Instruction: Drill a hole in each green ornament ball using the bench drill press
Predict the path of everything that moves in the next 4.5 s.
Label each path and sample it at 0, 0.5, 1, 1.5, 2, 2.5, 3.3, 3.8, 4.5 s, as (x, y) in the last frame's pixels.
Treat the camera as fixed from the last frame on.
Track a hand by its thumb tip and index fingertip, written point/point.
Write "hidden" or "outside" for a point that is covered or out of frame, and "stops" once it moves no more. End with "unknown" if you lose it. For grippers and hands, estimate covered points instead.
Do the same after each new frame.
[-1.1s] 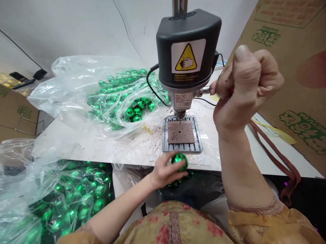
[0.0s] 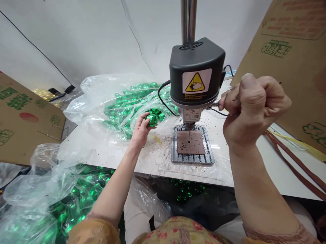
shiny green ornament ball: (152, 121) (181, 135) (186, 136) (188, 138) (190, 138) (191, 138) (191, 138) (188, 138) hidden
left hand: (151, 117)/(152, 113) (185, 138)/(178, 130) (190, 141)/(187, 130) (192, 144)/(186, 132) (194, 141)/(188, 132) (195, 142)/(189, 132) (195, 142)/(188, 133) (194, 142)/(186, 134) (167, 139)/(169, 137)
right hand: (244, 78)/(240, 108) (245, 77)/(240, 108) (246, 77)/(243, 108) (248, 78)/(243, 107) (245, 84)/(243, 112) (236, 104)/(241, 127) (227, 120)/(239, 137) (241, 73)/(243, 107) (243, 76)/(243, 106)

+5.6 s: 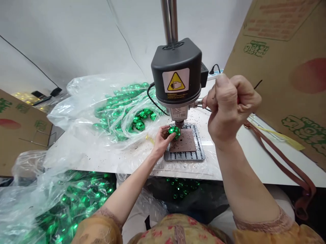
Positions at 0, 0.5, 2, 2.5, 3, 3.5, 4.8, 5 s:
shiny green ornament ball: (174, 132) (180, 134) (181, 137) (181, 137) (186, 177) hidden hidden hidden
left hand: (175, 132)/(170, 127) (182, 138)/(177, 128) (185, 141)/(179, 132) (185, 141)/(179, 132) (191, 181)/(187, 170) (149, 128)/(149, 126) (181, 138)/(176, 128) (183, 141)/(178, 130)
right hand: (219, 76)/(222, 106) (219, 75)/(224, 105) (212, 109)/(222, 128) (211, 116)/(220, 134) (219, 60)/(226, 96) (218, 69)/(222, 100) (222, 73)/(222, 103) (222, 73)/(223, 103)

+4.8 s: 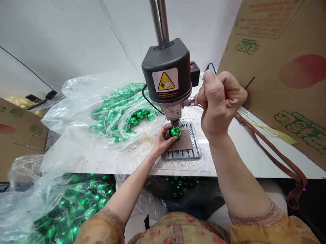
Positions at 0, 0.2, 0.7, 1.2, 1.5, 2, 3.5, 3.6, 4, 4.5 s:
drill press feed lever: (198, 100) (198, 100) (196, 101) (196, 103) (196, 104) (198, 107) (196, 104) (196, 105) (204, 95) (204, 95)
clear plastic collection bag: (171, 194) (171, 194) (171, 194) (171, 194) (171, 194) (171, 194) (181, 194) (181, 194) (179, 190) (173, 190)
left hand: (178, 137)/(173, 128) (179, 140)/(174, 129) (182, 140)/(176, 131) (182, 141)/(176, 131) (182, 140)/(176, 131) (182, 141)/(176, 132) (182, 216)/(169, 211) (180, 217)/(170, 213) (175, 205)/(173, 211) (157, 207)/(158, 205)
right hand: (208, 73)/(212, 101) (209, 73)/(213, 101) (206, 75)/(214, 103) (207, 98)/(213, 120) (205, 103)/(214, 124) (201, 116)/(213, 131) (212, 70)/(217, 99) (213, 71)/(218, 100) (211, 55)/(216, 79) (207, 53)/(203, 77)

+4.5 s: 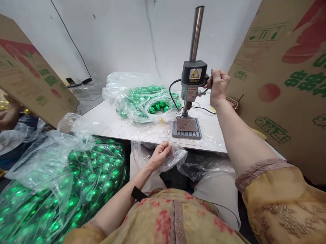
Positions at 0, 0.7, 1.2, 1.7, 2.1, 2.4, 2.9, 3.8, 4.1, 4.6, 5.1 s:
shiny green ornament ball: hidden hidden hidden hidden (161, 106) (172, 112) (178, 117) (184, 119) stops
drill press feed lever: (209, 86) (206, 85) (206, 85) (207, 81) (207, 81) (205, 83) (205, 82) (206, 81) (207, 81) (208, 82) (202, 86)
clear plastic collection bag: (176, 159) (171, 173) (173, 171) stops
left hand: (172, 143)/(170, 151) (167, 184)/(161, 185) (162, 113)/(162, 112) (158, 109)/(156, 107) (162, 107)/(162, 104) (172, 107)/(171, 109) (180, 117)/(178, 114) (186, 122)/(185, 115) (187, 122)/(184, 117) stops
right hand: (213, 65)/(210, 77) (210, 67)/(205, 70) (211, 66)/(208, 81) (209, 69)/(211, 83) (209, 68)/(211, 83) (210, 67)/(212, 82) (211, 66)/(211, 82) (211, 67)/(213, 82) (211, 68)/(212, 82) (213, 67)/(213, 84) (210, 80)/(212, 94)

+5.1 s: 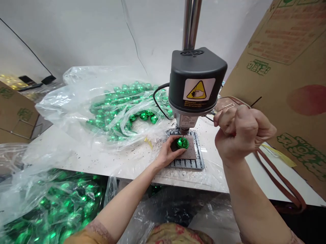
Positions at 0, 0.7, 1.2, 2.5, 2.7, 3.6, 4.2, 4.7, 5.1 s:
shiny green ornament ball: hidden hidden hidden hidden hidden (149, 117) (164, 140) (168, 140) (176, 139)
drill press feed lever: (216, 114) (214, 118) (213, 120) (229, 114) (226, 113) (221, 110) (222, 111) (225, 111) (226, 110)
left hand: (186, 149)/(182, 138) (186, 148)/(182, 138) (187, 149)/(182, 138) (180, 241)/(170, 237) (174, 232)/(170, 227) (153, 120)/(151, 114) (159, 133)/(161, 127) (168, 136)/(166, 132) (178, 139)/(172, 134)
right hand: (237, 107)/(237, 134) (228, 124)/(240, 143) (225, 131)/(232, 147) (251, 75)/(243, 109) (250, 78)/(241, 111) (249, 82)/(236, 114) (250, 83)/(237, 113) (253, 80)/(238, 114) (257, 80)/(238, 112)

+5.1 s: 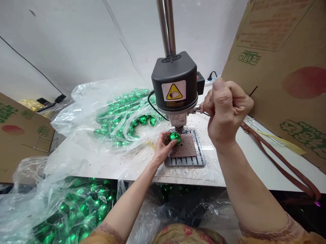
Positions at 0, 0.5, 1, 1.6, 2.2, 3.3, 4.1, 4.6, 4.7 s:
shiny green ornament ball: (175, 138) (180, 140) (181, 141) (182, 142) (182, 142) (182, 143) hidden hidden hidden
left hand: (176, 139)/(170, 134) (182, 144)/(178, 134) (186, 146)/(179, 136) (186, 147)/(180, 136) (186, 147)/(180, 136) (186, 146)/(180, 136) (165, 178)/(170, 174) (157, 123)/(155, 117) (153, 122)/(151, 116)
right hand: (219, 78)/(216, 107) (219, 80)/(216, 107) (215, 80)/(215, 108) (213, 92)/(218, 119) (213, 109)/(223, 129) (212, 100)/(219, 124) (216, 86)/(215, 113) (215, 87)/(214, 115) (214, 89)/(215, 115)

